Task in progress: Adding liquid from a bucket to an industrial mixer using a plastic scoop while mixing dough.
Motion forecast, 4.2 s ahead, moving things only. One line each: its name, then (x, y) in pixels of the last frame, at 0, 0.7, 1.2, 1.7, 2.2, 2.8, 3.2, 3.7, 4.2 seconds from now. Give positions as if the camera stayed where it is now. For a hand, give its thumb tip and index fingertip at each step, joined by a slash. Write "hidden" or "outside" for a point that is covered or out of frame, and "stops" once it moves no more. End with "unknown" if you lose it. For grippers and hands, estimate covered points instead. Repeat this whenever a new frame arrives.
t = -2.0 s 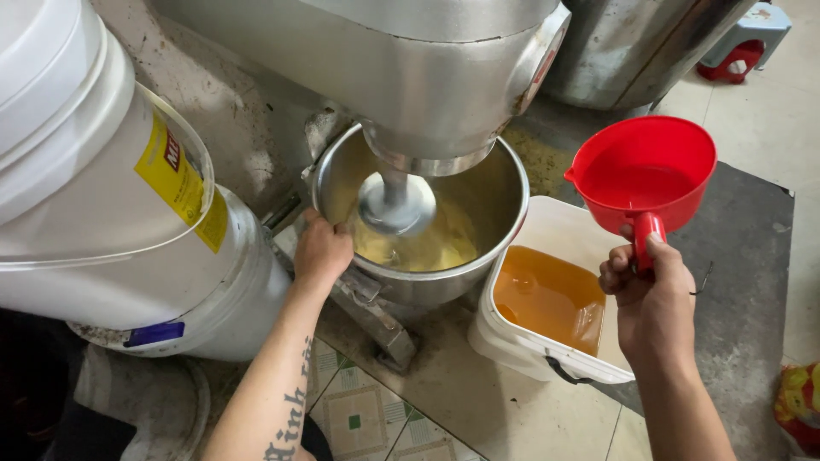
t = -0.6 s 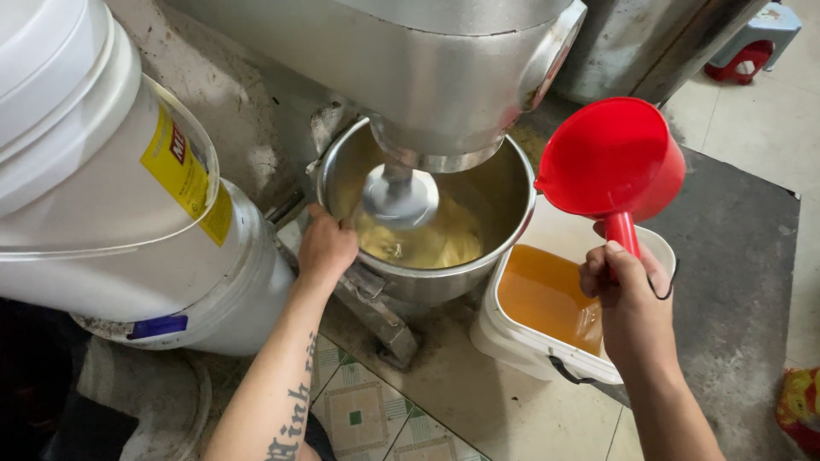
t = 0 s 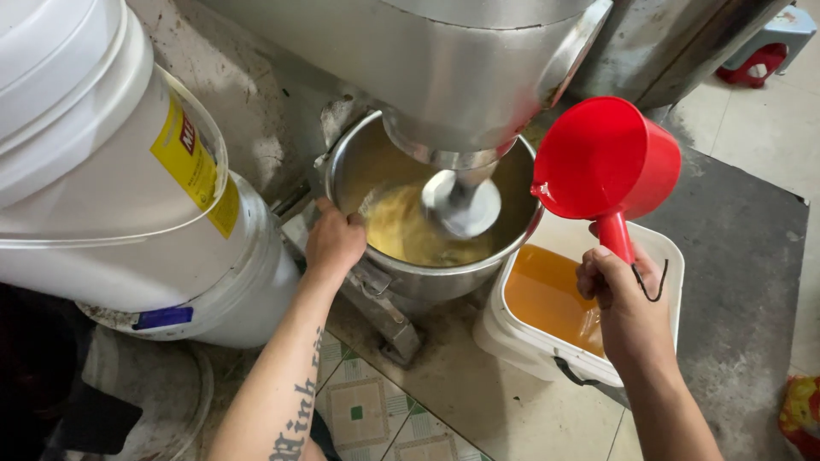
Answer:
red plastic scoop: (606, 166) (607, 163) (630, 170) (671, 187) (678, 190) (671, 189) (682, 186) stops
right hand: (600, 255)/(589, 234) (601, 254)/(590, 236) (646, 245)/(611, 231) (683, 245)/(647, 237) (688, 244)/(654, 238) (680, 245)/(649, 240) (689, 243)/(654, 236) stops

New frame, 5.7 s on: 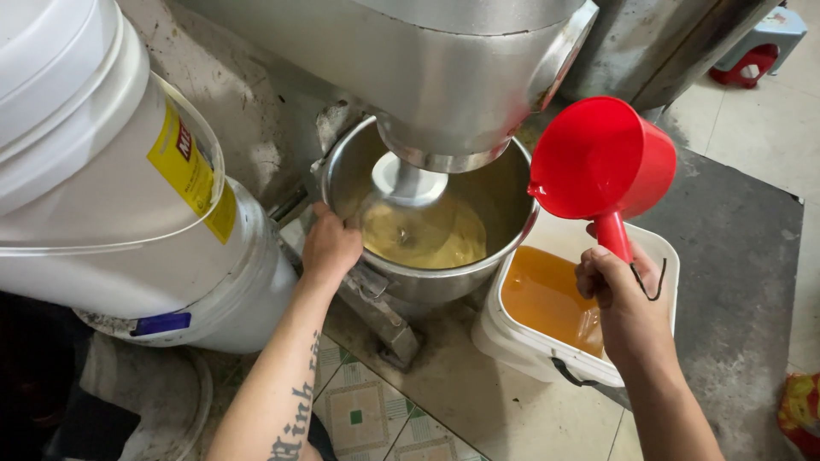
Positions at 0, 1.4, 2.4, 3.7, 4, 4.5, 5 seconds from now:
red plastic scoop: (603, 166) (612, 170) (671, 186) (663, 186) (661, 180) (657, 173) (631, 166)
right hand: (600, 253)/(587, 235) (632, 247)/(601, 234) (684, 244)/(649, 237) (676, 245)/(642, 239) (673, 245)/(641, 236) (668, 245)/(635, 229) (633, 252)/(612, 232)

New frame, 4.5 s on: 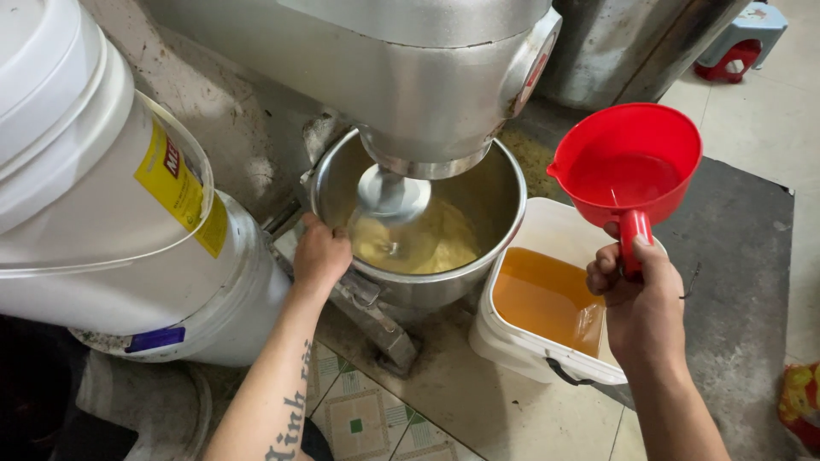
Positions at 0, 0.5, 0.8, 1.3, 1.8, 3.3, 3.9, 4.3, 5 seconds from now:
red plastic scoop: (628, 170) (603, 165) (583, 168) (570, 171) (569, 170) (621, 171) (635, 178) (630, 179) (624, 180)
right hand: (642, 241)/(611, 226) (609, 249)/(589, 230) (588, 251)/(573, 236) (573, 257)/(561, 239) (570, 258)/(562, 244) (638, 239)/(606, 227) (650, 240)/(618, 231) (643, 239)/(614, 233) (639, 243)/(608, 235)

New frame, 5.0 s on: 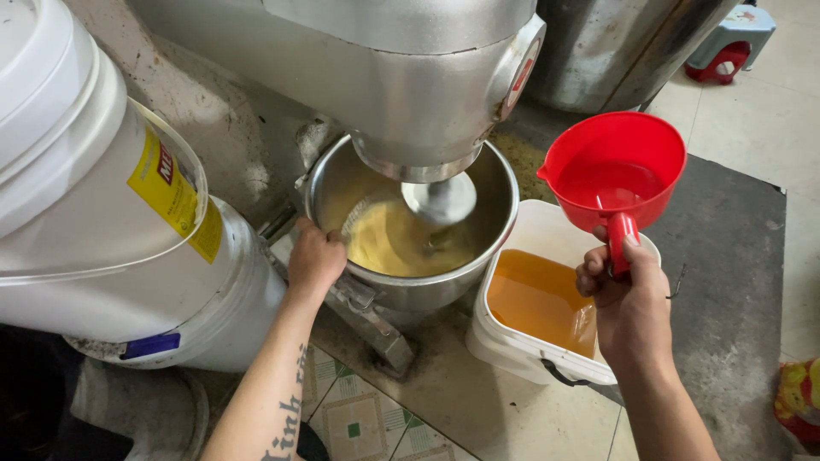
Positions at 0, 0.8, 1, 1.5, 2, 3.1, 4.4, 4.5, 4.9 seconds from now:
red plastic scoop: (615, 177) (604, 165) (598, 165) (585, 164) (577, 165) (559, 167) (622, 178) (620, 177) (612, 180)
right hand: (631, 239)/(600, 232) (620, 242)/(592, 230) (613, 244)/(588, 230) (593, 247)/(575, 230) (582, 249)/(566, 232) (558, 252)/(557, 232) (640, 232)/(610, 227) (638, 233)/(608, 228) (632, 234)/(602, 228)

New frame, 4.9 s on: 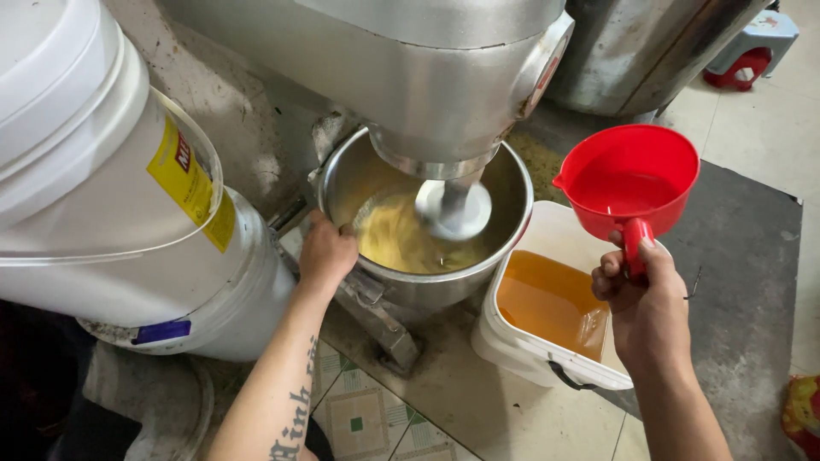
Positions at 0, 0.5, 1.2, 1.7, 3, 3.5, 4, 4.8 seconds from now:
red plastic scoop: (629, 187) (628, 184) (627, 175) (597, 168) (579, 172) (580, 170) (609, 176) (585, 278)
right hand: (648, 242)/(617, 235) (645, 242)/(615, 237) (633, 245)/(612, 231) (595, 252)/(583, 234) (577, 259)/(571, 238) (575, 257)/(570, 238) (637, 240)/(592, 229) (578, 302)/(590, 321)

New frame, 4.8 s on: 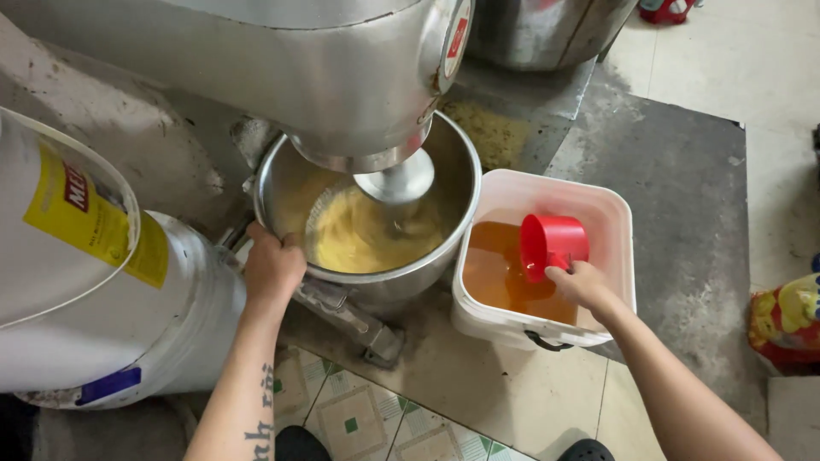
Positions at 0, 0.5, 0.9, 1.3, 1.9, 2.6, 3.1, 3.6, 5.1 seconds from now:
red plastic scoop: (552, 247) (524, 256) (537, 246) (563, 208) (597, 149) (577, 139) (572, 130) (542, 137) (528, 138)
right hand: (548, 273)/(563, 289) (530, 265)/(540, 287) (548, 248)/(550, 273) (582, 218)/(565, 240) (606, 194)/(587, 206) (595, 209)/(569, 195) (587, 208)/(561, 193) (557, 219)/(537, 203) (537, 223)/(524, 207)

